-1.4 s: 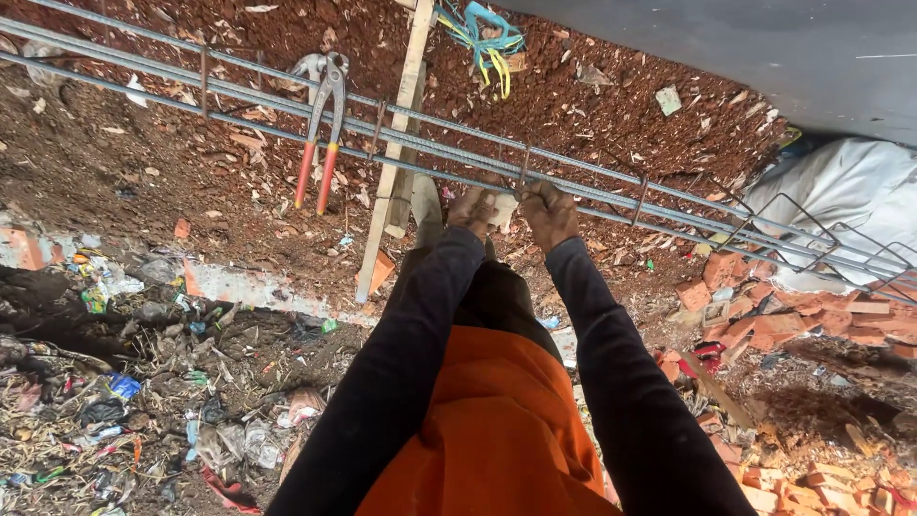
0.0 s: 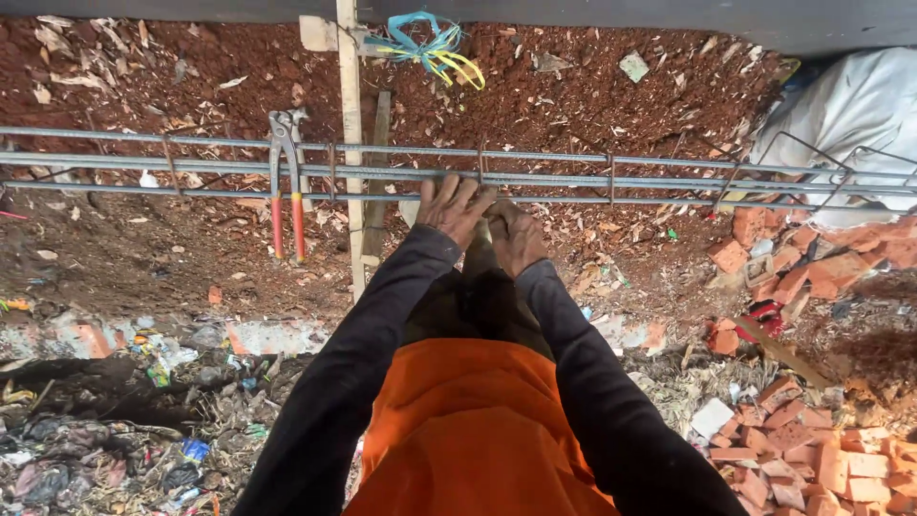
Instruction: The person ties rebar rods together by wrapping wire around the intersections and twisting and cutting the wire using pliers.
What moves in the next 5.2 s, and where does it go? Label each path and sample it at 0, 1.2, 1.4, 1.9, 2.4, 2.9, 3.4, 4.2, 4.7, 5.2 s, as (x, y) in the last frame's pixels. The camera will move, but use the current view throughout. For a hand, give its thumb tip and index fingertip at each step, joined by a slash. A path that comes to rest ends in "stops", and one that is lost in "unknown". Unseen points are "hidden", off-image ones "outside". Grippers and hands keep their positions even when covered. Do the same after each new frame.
thin tie wire: hidden hidden hidden hidden (508, 193) (529, 202) (518, 201) (501, 199) (501, 191) hidden
left hand: (469, 216)/(490, 191) (479, 192)/(483, 189) (475, 192)/(484, 182) (490, 199)/(496, 180) (490, 206)/(495, 185) (486, 211)/(504, 189) (491, 205)/(498, 189) (492, 208)/(493, 178) (484, 207)/(491, 180) (471, 210)/(505, 171)
right hand: (496, 218)/(490, 215) (512, 193)/(510, 191) (509, 199)/(507, 192) (517, 192)/(515, 189) (510, 192)/(518, 189) (550, 225)/(554, 200) (534, 296)/(511, 272) (498, 211)/(498, 203) (510, 200)/(497, 199) (486, 222)/(503, 214)

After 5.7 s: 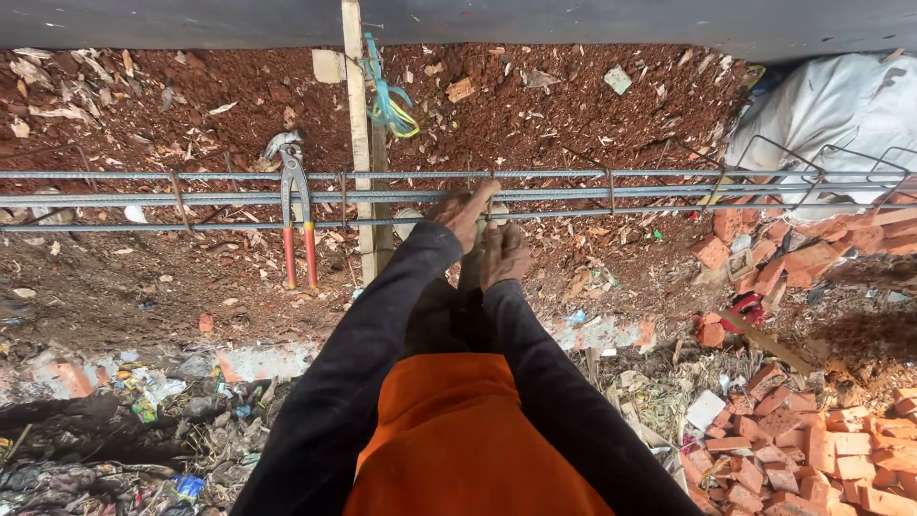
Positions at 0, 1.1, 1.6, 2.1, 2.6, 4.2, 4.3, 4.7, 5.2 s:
pliers with orange-red handles: (297, 214) (445, 254) (486, 291) (482, 288) (484, 285) (493, 271) (491, 266) (494, 290) (486, 279)
left hand: (465, 223)/(494, 184) (430, 320)/(424, 293) (462, 251)/(451, 248) (469, 271)/(460, 272) (473, 278)/(465, 284) (486, 238)/(483, 245) (472, 246)/(484, 239) (485, 239)/(493, 250) (495, 242)/(496, 248)
right hand: (492, 228)/(494, 242) (418, 280)/(420, 265) (486, 292)/(482, 286) (476, 294)/(474, 278) (481, 293)/(475, 280) (523, 289)/(515, 286) (521, 288)/(519, 284) (516, 297)/(504, 295) (508, 288)/(488, 312)

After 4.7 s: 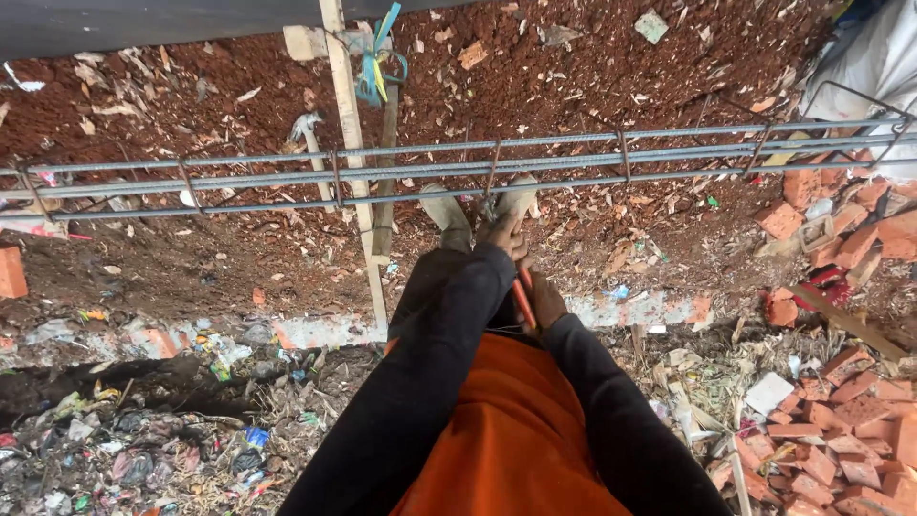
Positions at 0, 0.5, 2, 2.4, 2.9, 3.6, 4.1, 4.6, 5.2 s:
pliers with orange-red handles: (516, 272) (508, 261) (430, 275) (389, 223) (406, 166) stops
thin tie wire: hidden hidden hidden (433, 305) (382, 312) (367, 289) (364, 262) (455, 223) (552, 182)
left hand: (509, 219)/(518, 230) (518, 222)/(519, 228) (390, 290)/(389, 283) (393, 307)/(397, 309) (337, 308)/(341, 306) (318, 264)/(332, 264) (294, 211)/(310, 206) (399, 185)/(406, 166) (503, 188)/(506, 197)
right hand: (536, 280)/(526, 278) (530, 270)/(509, 295) (431, 262)/(430, 272) (394, 181)/(400, 199) (398, 171)/(412, 148) (402, 318)/(394, 325) (551, 282)/(527, 268) (605, 241)/(632, 141) (612, 199)/(602, 174)

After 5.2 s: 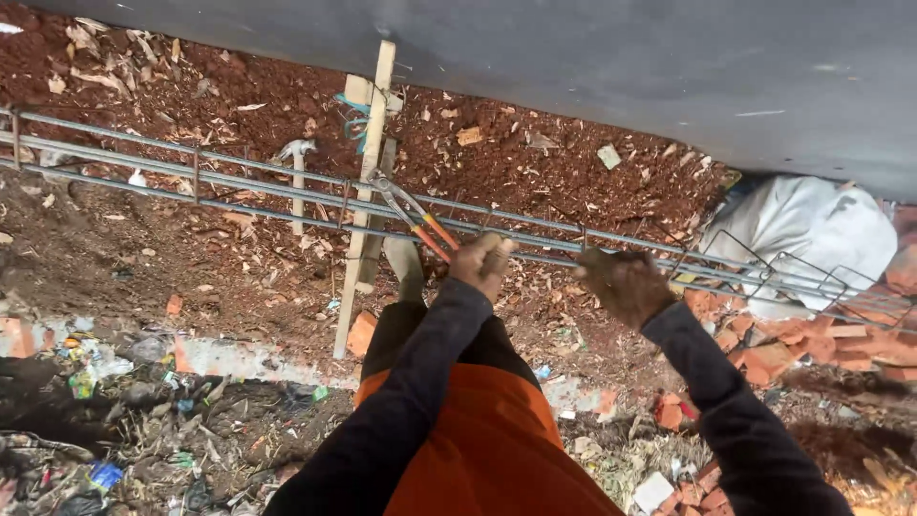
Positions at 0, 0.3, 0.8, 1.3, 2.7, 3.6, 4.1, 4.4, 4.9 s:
thin tie wire: (545, 251) (500, 235) (484, 211) (484, 206) (492, 187) (502, 201) (505, 197) (502, 187) (501, 184)
left hand: (507, 246)/(506, 254) (481, 234)/(479, 237) (467, 218)/(467, 190) (467, 212)/(462, 195) (481, 211)/(483, 197) (483, 201)/(490, 196) (486, 196)/(496, 189) (495, 212)/(499, 192) (490, 209)/(485, 196)
right hand: (587, 275)/(581, 254) (518, 239)/(514, 239) (507, 216)/(510, 224) (506, 222)/(500, 229) (504, 186)/(504, 185) (518, 207)/(517, 214) (525, 198)/(519, 205) (521, 187)/(514, 185) (518, 180)/(514, 179)

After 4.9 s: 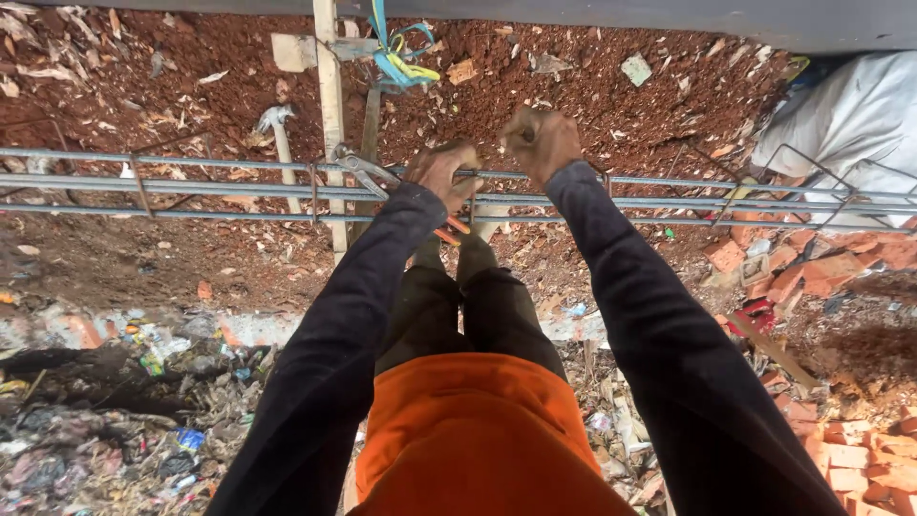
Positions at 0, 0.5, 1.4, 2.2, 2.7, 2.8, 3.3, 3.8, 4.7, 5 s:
thin tie wire: (490, 149) (491, 164) (498, 191) (499, 198) (500, 201) (502, 201) (509, 192) (512, 213) (514, 145) hidden
left hand: (481, 181)/(473, 167) (482, 182)/(481, 168) (488, 183)/(487, 175) (487, 194)/(492, 185) (490, 198)/(493, 186) (491, 197)/(496, 185) (494, 203)/(500, 184) (500, 197)/(500, 186) (499, 189)/(499, 194) (512, 192)/(510, 187)
right hand: (511, 140)/(506, 140) (495, 171)/(503, 167) (502, 219)/(504, 189) (504, 210)/(504, 202) (504, 217)/(508, 206) (501, 223)/(506, 208) (522, 230)/(531, 202) (521, 233)/(526, 234) (521, 111)/(532, 98) (492, 220)/(492, 217)

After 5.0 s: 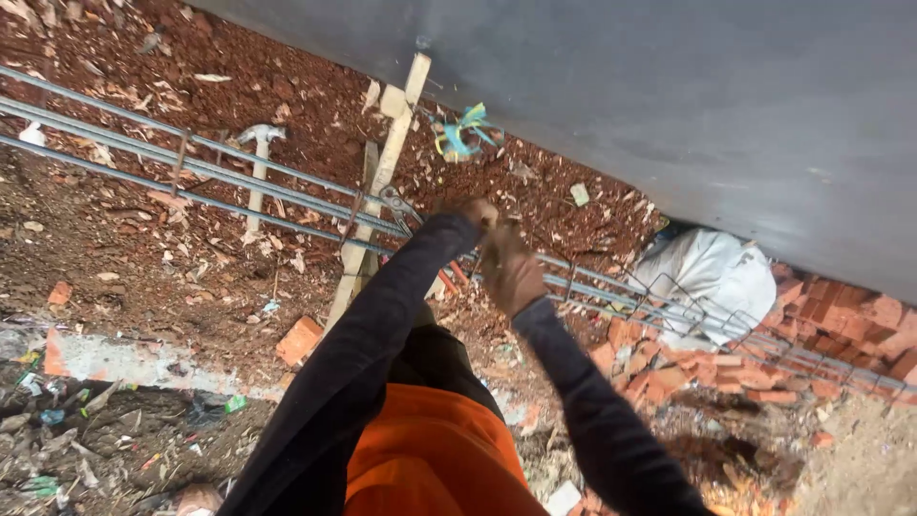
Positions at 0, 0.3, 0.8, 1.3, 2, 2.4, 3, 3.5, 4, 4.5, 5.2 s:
pliers with orange-red handles: (427, 241) (425, 266) (439, 238) (566, 258) (568, 242) (567, 241) (579, 259) (572, 243) (568, 250) (584, 272) (548, 269)
left hand: (489, 231)/(489, 227) (444, 184)/(453, 176) (366, 226)/(373, 214) (478, 258)/(493, 239) (482, 270)/(500, 247) (480, 267)/(504, 245) (485, 271)/(505, 245) (486, 270)/(499, 237) (521, 326)/(526, 286) (493, 306)/(487, 267) (482, 286)/(475, 238)
right hand: (491, 242)/(492, 240) (419, 263)/(440, 237) (442, 272)/(448, 252) (574, 266)/(559, 253) (558, 240)/(542, 223) (576, 260)/(568, 233) (567, 251)/(580, 263) (569, 270)/(576, 263) (584, 270)/(594, 251) (579, 260)/(597, 291) (549, 283)/(556, 296)

